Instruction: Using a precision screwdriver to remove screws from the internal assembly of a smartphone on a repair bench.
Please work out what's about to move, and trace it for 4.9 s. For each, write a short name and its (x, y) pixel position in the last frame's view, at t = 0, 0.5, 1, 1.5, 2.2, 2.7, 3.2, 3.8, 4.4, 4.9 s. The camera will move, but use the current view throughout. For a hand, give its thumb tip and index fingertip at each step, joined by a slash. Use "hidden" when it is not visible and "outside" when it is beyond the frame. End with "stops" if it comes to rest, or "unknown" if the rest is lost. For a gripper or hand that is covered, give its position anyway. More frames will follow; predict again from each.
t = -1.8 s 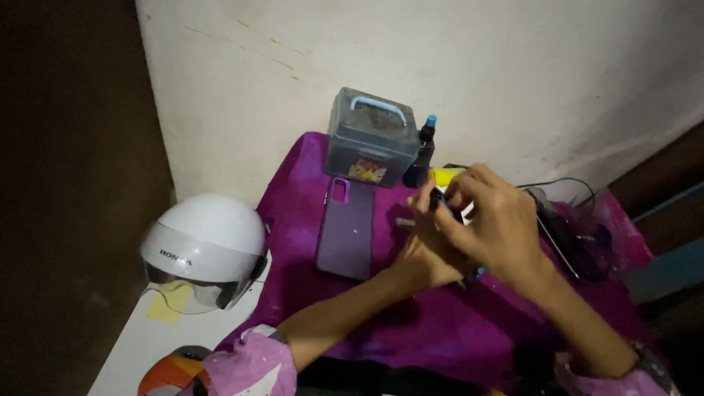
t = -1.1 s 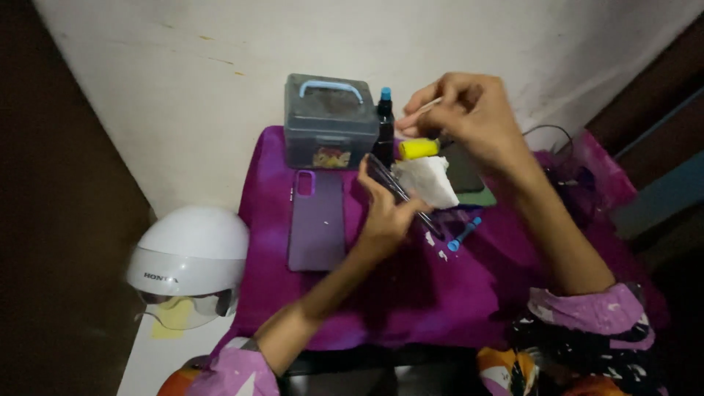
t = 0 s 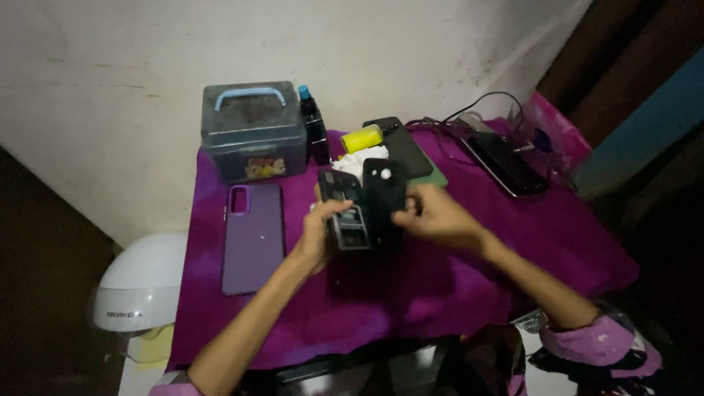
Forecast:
black smartphone: (344, 209) (341, 207) (346, 212) (345, 209) (350, 210) (359, 216) (356, 216) (358, 212) stops
black phone back cover: (385, 198) (452, 194) (448, 195) (448, 195) (448, 195) (448, 195) hidden hidden (466, 199) (454, 224)
blue precision screwdriver: (412, 229) (412, 229) (412, 229) (416, 230) (423, 232) (443, 132) (463, 166) (469, 173) (455, 160) (458, 174)
left hand: (351, 198)/(351, 191) (342, 206)/(368, 184) (358, 202)/(367, 180) (353, 199)/(365, 174) (364, 186)/(368, 182) (385, 198)/(386, 197) (366, 199)/(369, 189) (372, 196)/(377, 187) (382, 191)/(385, 185) (379, 190)/(383, 182)
right hand: (389, 217)/(400, 214) (464, 196)/(464, 183) (480, 174)/(481, 166) (373, 226)/(366, 216) (429, 229)/(426, 225) (428, 144)/(453, 121) (448, 166)/(479, 160) (454, 175)/(482, 168) (444, 191)/(455, 165) (450, 205)/(453, 184)

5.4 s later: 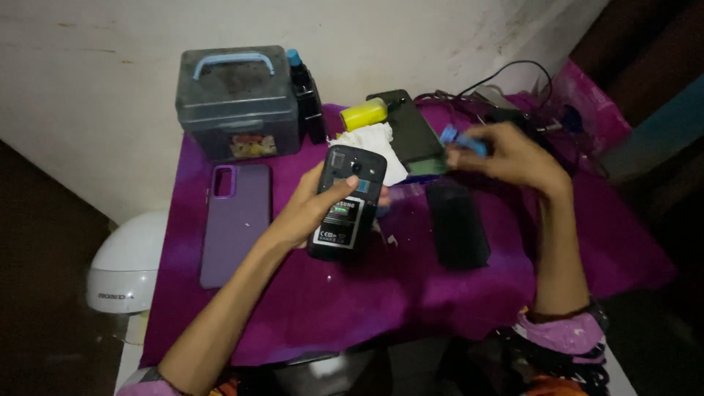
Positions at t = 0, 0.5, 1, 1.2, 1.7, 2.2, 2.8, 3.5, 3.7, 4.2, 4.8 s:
blue precision screwdriver: (464, 142) (480, 150) (477, 162) (477, 162) (472, 169) (468, 180) (452, 165) (449, 165) (449, 157) stops
left hand: (372, 179)/(376, 171) (368, 188)/(370, 181) (373, 192)/(376, 188) (370, 186)/(373, 183) (373, 192)/(377, 186) (371, 188)/(376, 184) (367, 187)/(370, 181) (367, 191)/(375, 180) (373, 193)/(380, 181) (373, 194)/(377, 183) (374, 191)/(378, 188)
right hand: (445, 168)/(459, 166) (473, 143)/(460, 143) (471, 161)/(457, 155) (469, 160)/(457, 155) (460, 160)/(454, 162) (448, 173)/(447, 169) (429, 162)/(440, 165) (427, 172)/(440, 164) (423, 166)/(447, 125) (431, 165)/(439, 137) (432, 168)/(450, 120)

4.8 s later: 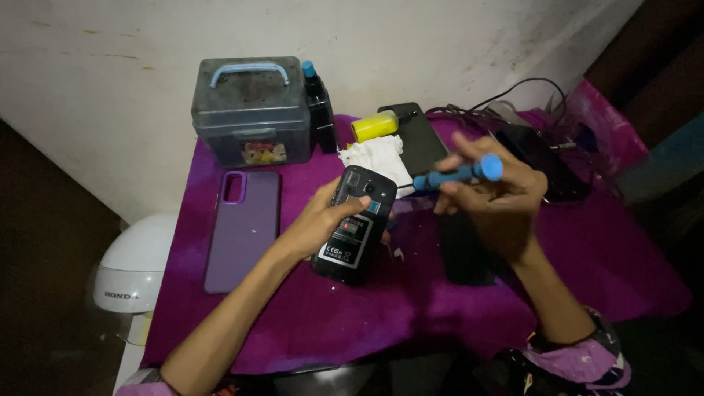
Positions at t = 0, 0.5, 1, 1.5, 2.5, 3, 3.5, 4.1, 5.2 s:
blue precision screwdriver: (454, 175) (454, 170) (452, 171) (453, 164) (456, 161) (462, 167) (466, 166) (463, 169) (461, 171)
right hand: (438, 183)/(457, 136) (447, 178)/(459, 132) (440, 180)/(456, 130) (451, 173)/(464, 121) (451, 171)/(458, 126) (431, 174)/(437, 159) (440, 171)/(441, 158) (444, 174)/(443, 158) (437, 175)/(437, 159)

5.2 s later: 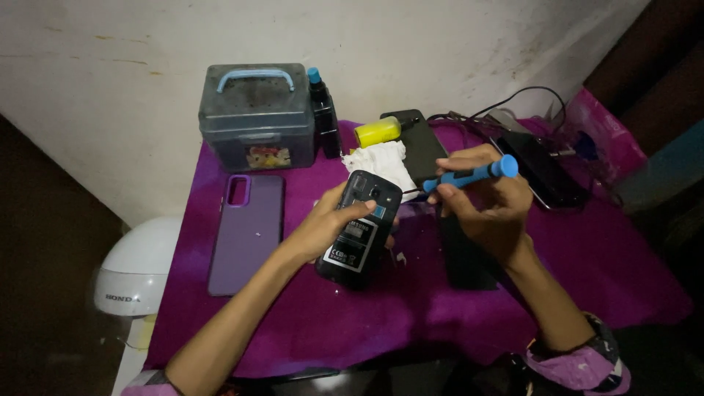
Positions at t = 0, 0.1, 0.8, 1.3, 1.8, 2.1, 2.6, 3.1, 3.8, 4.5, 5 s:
black smartphone: (359, 229) (358, 229) (358, 228) (359, 228) (356, 229) (355, 231) (360, 233) (359, 231) (357, 232) (361, 245) (362, 251)
blue precision screwdriver: (465, 177) (462, 180) (461, 163) (468, 166) (475, 163) (512, 140) (522, 206) (511, 196) (511, 191) (467, 133) (465, 168)
left hand: (385, 208)/(389, 203) (387, 210)/(390, 205) (390, 210)/(394, 204) (386, 209)/(392, 202) (386, 211)/(390, 204) (388, 212)/(392, 201) (398, 213)/(394, 210) (388, 210)/(387, 204) (388, 211)/(390, 205) (379, 232)/(386, 219) (387, 235)/(400, 224)
right hand: (441, 180)/(442, 165) (441, 183)/(445, 162) (453, 176)/(463, 131) (440, 171)/(437, 160) (448, 167)/(444, 159) (500, 139)/(486, 141) (482, 243)/(501, 206) (465, 239)/(489, 197) (453, 219)/(491, 192) (436, 151)/(432, 119) (432, 174)/(436, 166)

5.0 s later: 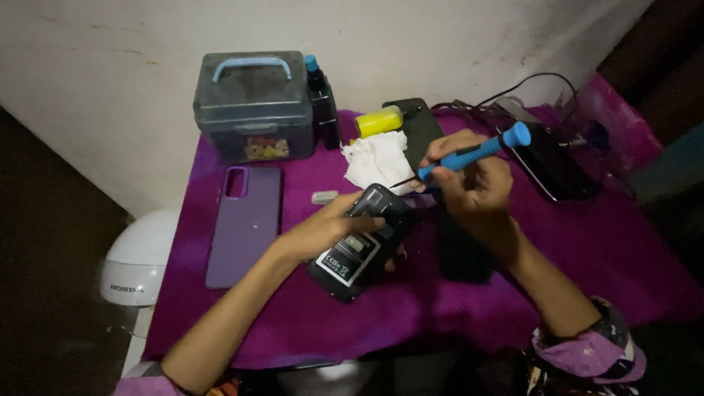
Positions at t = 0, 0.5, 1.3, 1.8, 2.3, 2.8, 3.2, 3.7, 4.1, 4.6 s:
blue precision screwdriver: (468, 156) (450, 164) (450, 166) (444, 177) (439, 181) (423, 163) (428, 170) (423, 168) (433, 171) (433, 169)
left hand: (386, 225)/(400, 215) (393, 232)/(408, 222) (397, 234)/(413, 220) (397, 234)/(414, 216) (401, 231)/(418, 214) (393, 233)/(411, 216) (397, 228)/(415, 214) (386, 223)/(405, 214) (389, 225)/(403, 221) (397, 230)/(408, 223)
right hand: (433, 163)/(437, 154) (417, 169)/(424, 159) (413, 174)/(419, 164) (408, 185)/(413, 174) (402, 182)/(405, 170) (396, 175)/(395, 158) (390, 189)/(390, 158) (404, 183)/(419, 123) (398, 184)/(411, 138) (400, 187)/(412, 156)

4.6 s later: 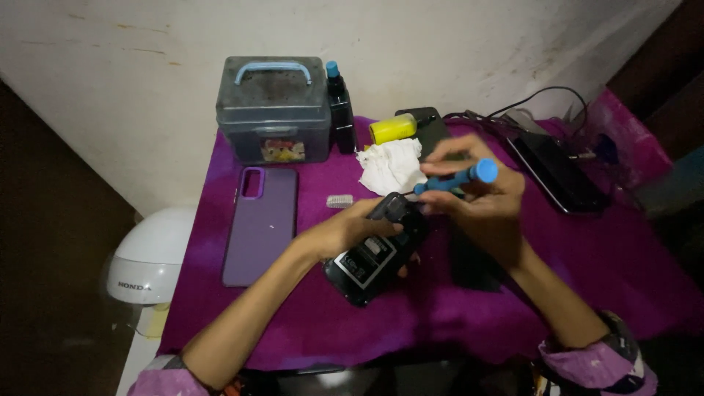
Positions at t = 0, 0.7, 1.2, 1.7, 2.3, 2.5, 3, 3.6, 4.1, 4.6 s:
blue precision screwdriver: (451, 180) (441, 171) (443, 173) (445, 170) (453, 183) (450, 175) (445, 166) (451, 167) (445, 171) (455, 160)
right hand: (418, 197)/(430, 166) (428, 185)/(431, 144) (431, 185)/(431, 143) (436, 181)/(434, 146) (425, 186)/(435, 154) (432, 185)/(432, 152) (435, 180)/(433, 143) (432, 186)/(434, 147) (408, 187)/(417, 167) (426, 175)/(428, 162)

